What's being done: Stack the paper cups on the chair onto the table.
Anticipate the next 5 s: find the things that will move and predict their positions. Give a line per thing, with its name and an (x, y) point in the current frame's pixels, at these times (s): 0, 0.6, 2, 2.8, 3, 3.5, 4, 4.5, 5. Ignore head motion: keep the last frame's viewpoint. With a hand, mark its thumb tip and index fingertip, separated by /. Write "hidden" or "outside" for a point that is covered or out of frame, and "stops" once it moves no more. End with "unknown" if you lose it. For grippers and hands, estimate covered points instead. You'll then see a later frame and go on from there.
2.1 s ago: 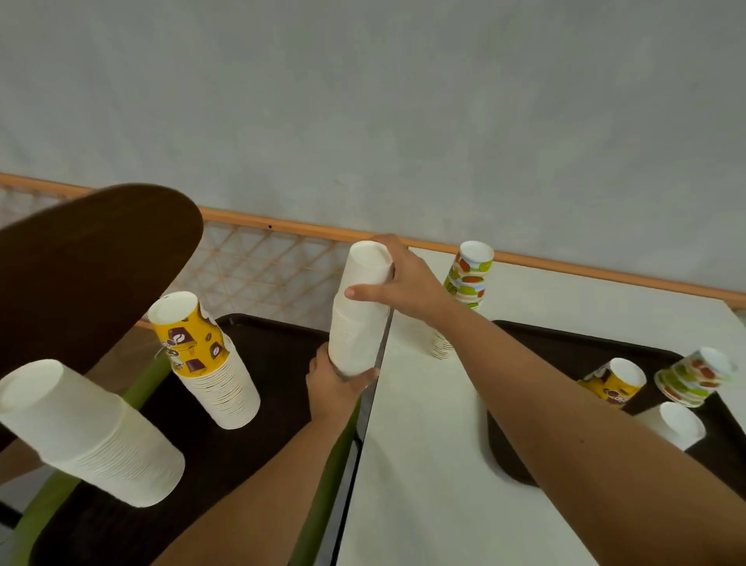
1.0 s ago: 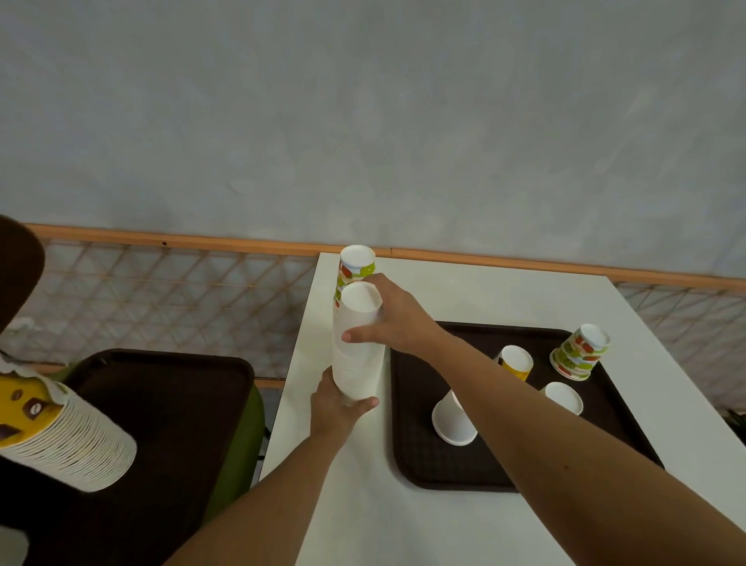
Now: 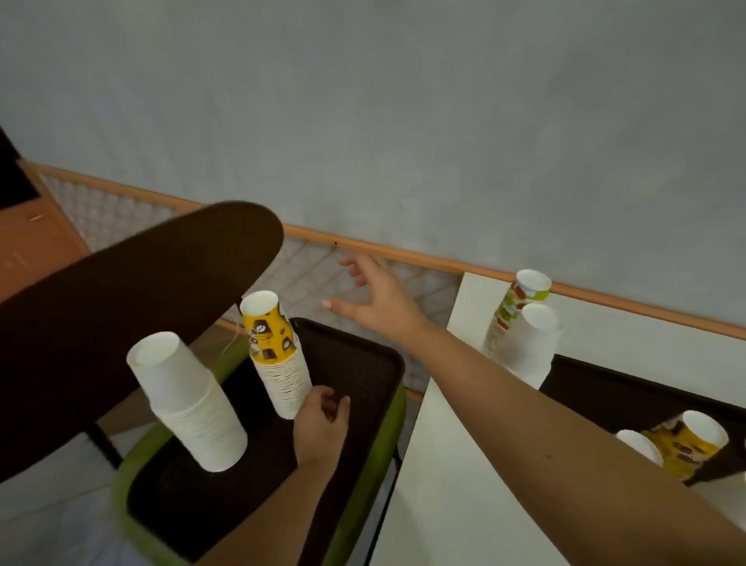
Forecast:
tall stack of yellow paper cups: (277, 356) (278, 356) (414, 364) (592, 513) (602, 529) stops
left hand: (346, 398)/(334, 390) (314, 406)/(255, 388) (442, 438)/(406, 389) outside/(536, 504) outside/(543, 516) (484, 556)/(480, 513) (303, 504)/(287, 479) (227, 465)/(174, 440) (235, 452)/(196, 426)
right hand: (324, 301)/(337, 264) (249, 334)/(256, 292) (391, 336)/(404, 287) (596, 513)/(589, 426) (613, 533)/(595, 442) (527, 469)/(531, 414) (312, 448)/(325, 397) (172, 415)/(203, 346) (132, 389)/(157, 332)

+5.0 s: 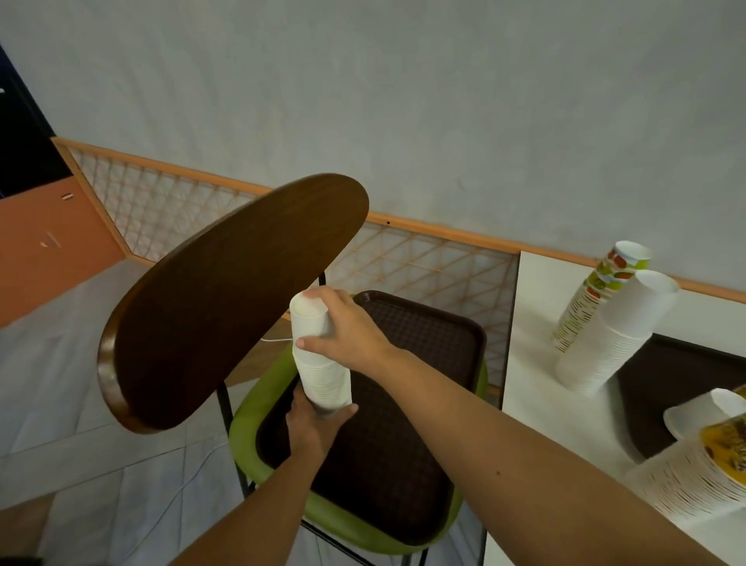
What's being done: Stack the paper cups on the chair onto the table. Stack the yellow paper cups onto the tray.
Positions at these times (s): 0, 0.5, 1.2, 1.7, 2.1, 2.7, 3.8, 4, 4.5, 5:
wide stack of white paper cups: (321, 352) (347, 342) (529, 354) (585, 384) (593, 373) (607, 380) stops
tall stack of yellow paper cups: (696, 470) (696, 470) (696, 470) (696, 470) (696, 470) (696, 470) (725, 453) outside outside outside
left hand: (354, 406)/(308, 384) (373, 402)/(332, 370) (549, 433)/(511, 380) (607, 458)/(563, 402) (603, 444)/(552, 392) (636, 512)/(614, 455) (718, 536)/(660, 460) (732, 548)/(682, 464) outside outside
right hand: (295, 340)/(305, 290) (327, 327)/(342, 281) (549, 329)/(577, 279) (635, 364)/(642, 317) (655, 363)/(667, 300) outside/(731, 336) outside outside outside outside

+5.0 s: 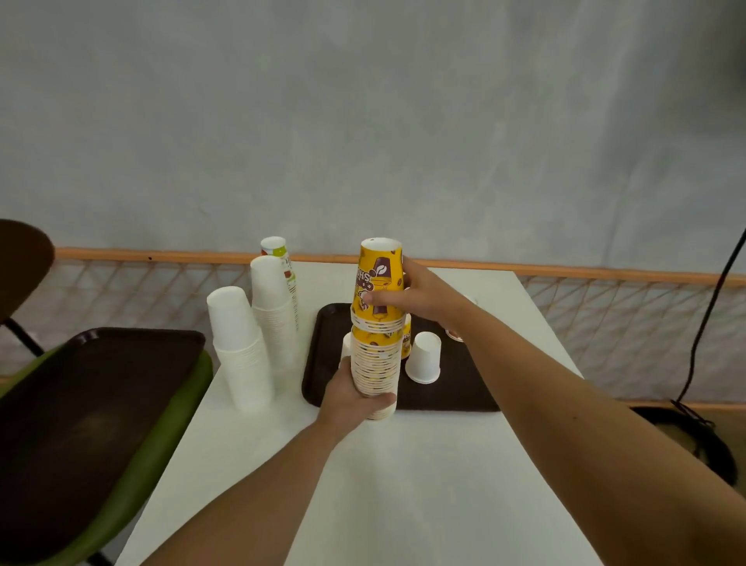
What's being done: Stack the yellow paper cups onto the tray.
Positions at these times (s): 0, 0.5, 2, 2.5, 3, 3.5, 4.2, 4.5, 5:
tall stack of yellow paper cups: (377, 356) (365, 341) (329, 285) (334, 283) (343, 278) (352, 279) (345, 311) (343, 298) (333, 287)
small bunch of yellow paper cups: (379, 284) (375, 244) (400, 302) (398, 317) stops
small bunch of yellow paper cups: hidden hidden hidden hidden hidden hidden (342, 230) (343, 199) (396, 211)
left hand: (395, 397)/(368, 356) (385, 379)/(354, 341) (355, 334)/(321, 306) (360, 332)/(327, 302) (368, 325)/(335, 297) (374, 327)/(340, 297) (366, 334)/(327, 298) (364, 333)/(327, 298) (357, 329)/(320, 298)
right hand: (361, 293)/(368, 266) (356, 257)/(366, 232) (388, 315)/(404, 292) (390, 297)/(402, 270) (356, 244)/(356, 236) (337, 264)/(343, 241) (329, 255)/(335, 232) (330, 227)/(339, 204) (377, 235)/(394, 218)

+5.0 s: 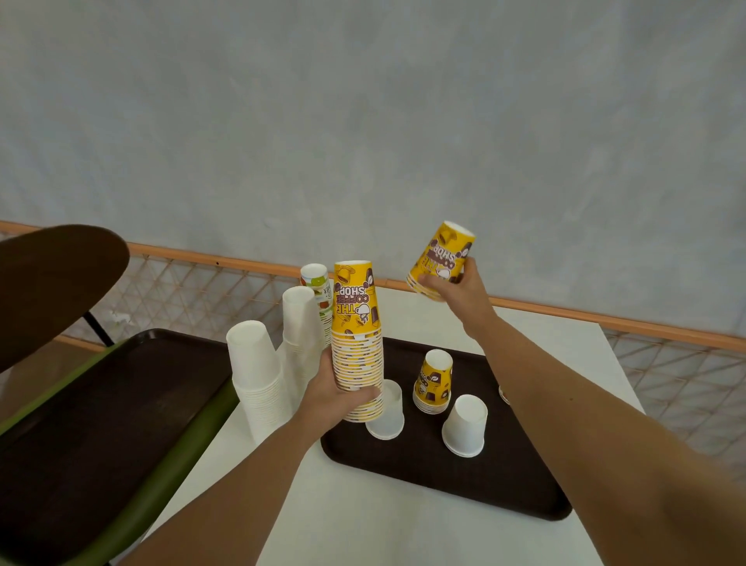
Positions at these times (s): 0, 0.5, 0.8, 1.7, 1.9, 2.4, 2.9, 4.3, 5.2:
tall stack of yellow paper cups: (357, 341) (355, 339) (359, 337) (380, 338) (380, 361) (376, 356) (367, 347) (374, 333) (379, 355)
small bunch of yellow paper cups: (441, 260) (440, 341) (437, 373) (434, 374) (434, 374) (434, 374) (434, 374) hidden hidden
small bunch of yellow paper cups: hidden hidden hidden hidden (380, 293) (390, 247) (440, 260) (432, 374) (432, 374)
left hand: (382, 389)/(347, 343) (380, 385)/(346, 341) (382, 383)/(348, 339) (401, 387)/(367, 338) (401, 387)/(368, 337) (398, 394)/(364, 344) (392, 386)/(356, 341) (397, 377)/(366, 330) (398, 389)/(372, 331)
right hand: (420, 280)/(445, 260) (425, 361)/(449, 334) (422, 361)/(450, 332) (367, 310)/(374, 287) (367, 304)/(376, 281) (376, 257)/(387, 241) (421, 267)/(442, 255) (423, 300)/(435, 292) (364, 312)/(379, 287)

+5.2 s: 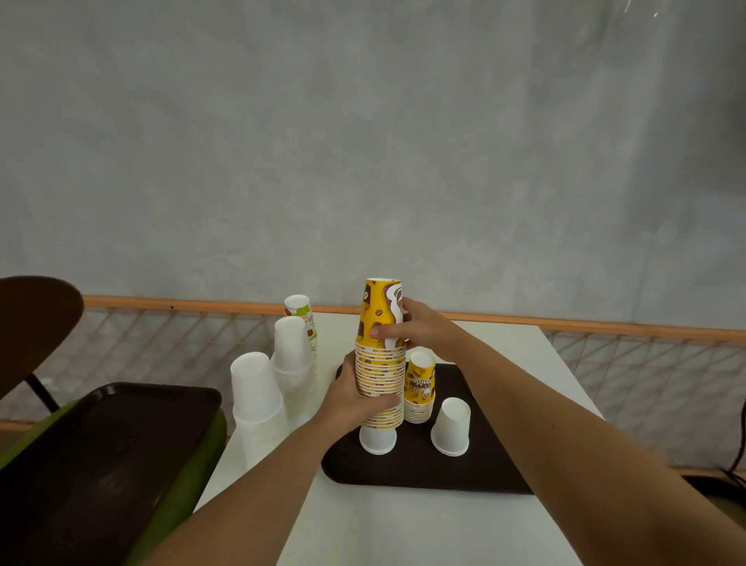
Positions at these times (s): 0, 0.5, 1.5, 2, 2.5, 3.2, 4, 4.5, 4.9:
tall stack of yellow paper cups: (380, 368) (372, 376) (365, 358) (376, 351) (385, 351) (386, 373) (373, 355) (376, 354) (382, 350)
small bunch of yellow paper cups: (381, 315) (384, 279) (428, 346) (429, 371) (429, 371) (429, 371) (429, 371) hidden hidden
small bunch of yellow paper cups: hidden hidden hidden hidden hidden (392, 301) (433, 329) (428, 365) (428, 365)
left hand: (403, 394)/(369, 348) (395, 400)/(362, 356) (392, 384)/(352, 352) (401, 378)/(362, 344) (409, 377)/(370, 344) (409, 382)/(373, 348) (396, 379)/(360, 348) (399, 378)/(364, 347) (405, 373)/(370, 343)
right hand: (367, 329)/(372, 307) (370, 290)/(375, 274) (411, 357)/(426, 335) (410, 305)/(420, 292) (378, 333)/(380, 315) (379, 314)/(381, 300) (417, 344)/(433, 327) (413, 330)/(431, 314) (405, 310)/(405, 303)

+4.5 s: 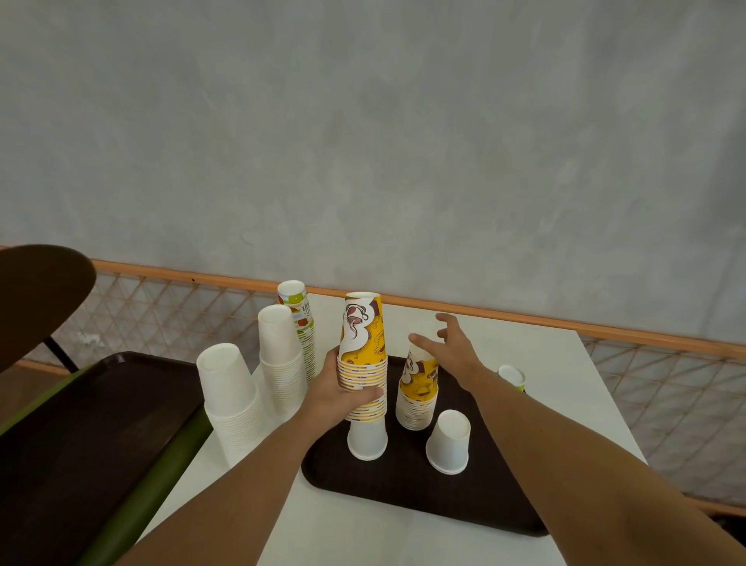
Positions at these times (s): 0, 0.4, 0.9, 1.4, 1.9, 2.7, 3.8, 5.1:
tall stack of yellow paper cups: (362, 356) (368, 352) (372, 353) (368, 376) (361, 363) (362, 358) (369, 386) (366, 356)
small bunch of yellow paper cups: hidden hidden hidden (382, 291) (436, 304) (419, 372) (419, 372) hidden
small bunch of yellow paper cups: hidden hidden hidden hidden hidden hidden (375, 328) (422, 353)
left hand: (384, 386)/(351, 346) (390, 382)/(358, 342) (393, 386)/(366, 352) (390, 396)/(364, 360) (382, 392)/(356, 359) (383, 385)/(357, 355) (389, 384)/(366, 354) (385, 379)/(357, 347)
right hand: (410, 332)/(436, 313) (396, 310)/(402, 300) (360, 343)/(365, 316) (372, 303)/(382, 282) (419, 316)/(443, 298) (408, 319)/(431, 303) (362, 341)/(371, 313) (413, 335)/(437, 316)

